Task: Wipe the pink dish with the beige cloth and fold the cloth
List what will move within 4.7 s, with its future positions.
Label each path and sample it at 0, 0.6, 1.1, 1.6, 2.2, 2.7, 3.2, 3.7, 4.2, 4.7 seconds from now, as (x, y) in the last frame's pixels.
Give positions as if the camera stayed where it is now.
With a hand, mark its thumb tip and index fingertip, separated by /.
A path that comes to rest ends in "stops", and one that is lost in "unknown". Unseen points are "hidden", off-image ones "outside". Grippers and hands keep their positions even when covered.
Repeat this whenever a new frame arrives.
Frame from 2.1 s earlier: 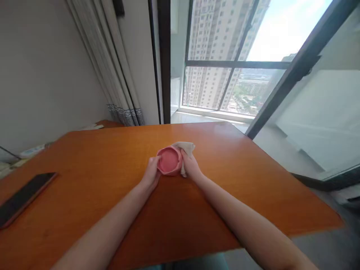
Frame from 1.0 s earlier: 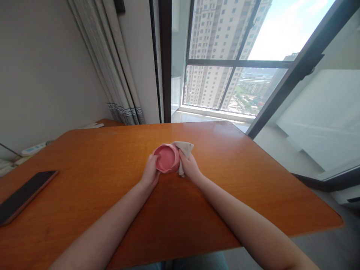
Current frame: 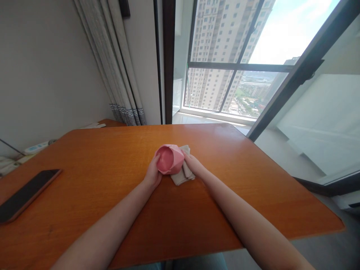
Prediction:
pink dish: (170, 159) (173, 156) (204, 142) (210, 143) (217, 145) stops
beige cloth: (183, 171) (180, 175) (183, 165) (182, 165) (182, 165) (182, 165) (182, 165) (176, 161) (158, 155) (165, 158)
left hand: (160, 153)/(163, 150) (165, 152)/(167, 147) (185, 179)/(187, 169) (183, 178)/(186, 175) (182, 178)/(184, 175) (182, 181)/(184, 176) (182, 181)/(183, 177) (170, 171)/(176, 165) (149, 155)/(143, 149) (135, 152)/(123, 148)
right hand: (180, 152)/(176, 155) (179, 156)/(179, 143) (211, 143)/(210, 136) unknown

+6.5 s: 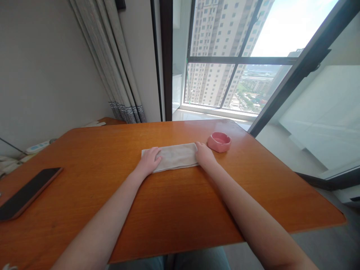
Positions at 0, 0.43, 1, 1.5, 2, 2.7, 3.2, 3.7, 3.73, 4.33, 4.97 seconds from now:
beige cloth: (171, 157) (173, 158) (172, 159) (171, 157) (158, 153) (162, 156) (168, 160) (210, 168) (215, 168) (241, 169) (241, 169)
left hand: (159, 155)/(160, 150) (163, 158)/(162, 151) (168, 159)/(168, 164) (156, 156)/(151, 156) (133, 145)/(128, 145) (173, 158)/(175, 157) (157, 149)/(164, 151) (166, 154)/(170, 159) (166, 154)/(170, 159) (173, 163)/(175, 164) (174, 166)/(174, 170)
right hand: (198, 152)/(195, 147) (201, 153)/(197, 151) (177, 159)/(179, 150) (181, 156)/(187, 147) (179, 159)/(176, 154) (174, 161)/(173, 161) (173, 160)/(176, 164) (214, 170)/(213, 163) (220, 170)/(218, 163) (181, 164)/(175, 153) (176, 165)/(176, 166)

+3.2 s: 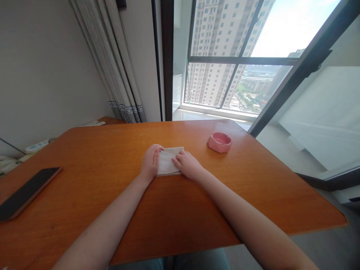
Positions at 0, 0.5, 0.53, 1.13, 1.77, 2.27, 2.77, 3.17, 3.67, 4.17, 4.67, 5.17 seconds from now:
pink dish: (219, 143) (219, 143) (219, 143) (219, 143) (219, 143) (219, 143) (218, 141) (208, 140) (175, 154) (114, 144) (113, 147) (114, 149)
beige cloth: (169, 160) (210, 169) (216, 169) (242, 170) (242, 170) (242, 170) (242, 170) (242, 170) (242, 170) (242, 170) (242, 170) (228, 169)
left hand: (158, 149)/(165, 151) (167, 154)/(170, 159) (167, 154)/(170, 159) (173, 163)/(175, 164) (175, 167)/(174, 170) (173, 166)/(177, 169) (173, 165)/(177, 166) (172, 163)/(177, 160) (176, 167)/(173, 162) (127, 149)/(120, 147) (125, 152)/(118, 149) (179, 169)/(185, 165)
right hand: (173, 161)/(176, 165) (214, 170)/(213, 164) (220, 170)/(219, 164) (181, 164)/(175, 153) (177, 165)/(177, 166) (175, 166)/(175, 166) (213, 144)/(220, 143) (201, 146)/(208, 150) (176, 164)/(176, 152) (189, 151)/(187, 144) (190, 152)/(191, 146) (208, 155)/(207, 153)

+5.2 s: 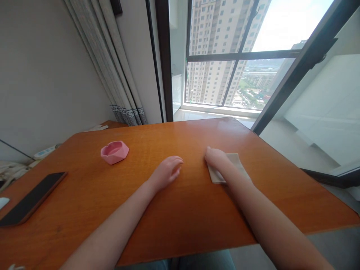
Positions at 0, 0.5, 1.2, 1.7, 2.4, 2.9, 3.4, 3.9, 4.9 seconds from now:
pink dish: (114, 152) (114, 152) (114, 152) (114, 152) (114, 152) (114, 152) (114, 150) (161, 145) (172, 155)
beige cloth: (228, 168) (191, 171) (92, 189) (81, 193) stops
left hand: (179, 170)/(184, 166) (189, 185)/(191, 172) (87, 195)/(90, 183) (168, 167)/(169, 167) (173, 159)/(175, 159) (166, 154)/(168, 152) (126, 150)/(122, 154) (170, 153)/(164, 155) (101, 165)/(103, 162)
right hand: (208, 155)/(207, 153) (200, 142)/(199, 141) (192, 151)/(191, 149) (193, 151)/(191, 149) (174, 154)/(171, 157) (175, 156)/(172, 158) (176, 156)/(171, 157) (180, 144)/(178, 140) (180, 152)/(175, 148)

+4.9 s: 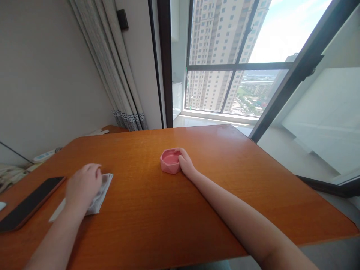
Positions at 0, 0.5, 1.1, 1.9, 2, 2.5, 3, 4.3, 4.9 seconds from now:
pink dish: (171, 160) (171, 161) (169, 158) (166, 155) (166, 156) (167, 157) (163, 156) (154, 155) (154, 156)
beige cloth: (92, 196) (96, 194) (164, 160) (164, 161) (165, 161) (167, 162) (161, 164) stops
left hand: (102, 169)/(103, 167) (91, 187)/(83, 190) (157, 158)/(156, 155) (165, 170)/(168, 157) (165, 172)/(168, 158) (161, 162)/(154, 150) (158, 159)/(156, 152) (152, 160)/(149, 151) (152, 159)/(148, 151)
right hand: (179, 158)/(174, 154) (179, 159)/(174, 154) (177, 152)/(172, 155) (166, 169)/(164, 164) (163, 172)/(165, 164) (166, 172)/(168, 166) (160, 174)/(161, 168) (164, 168)/(162, 170) (163, 168)/(161, 168)

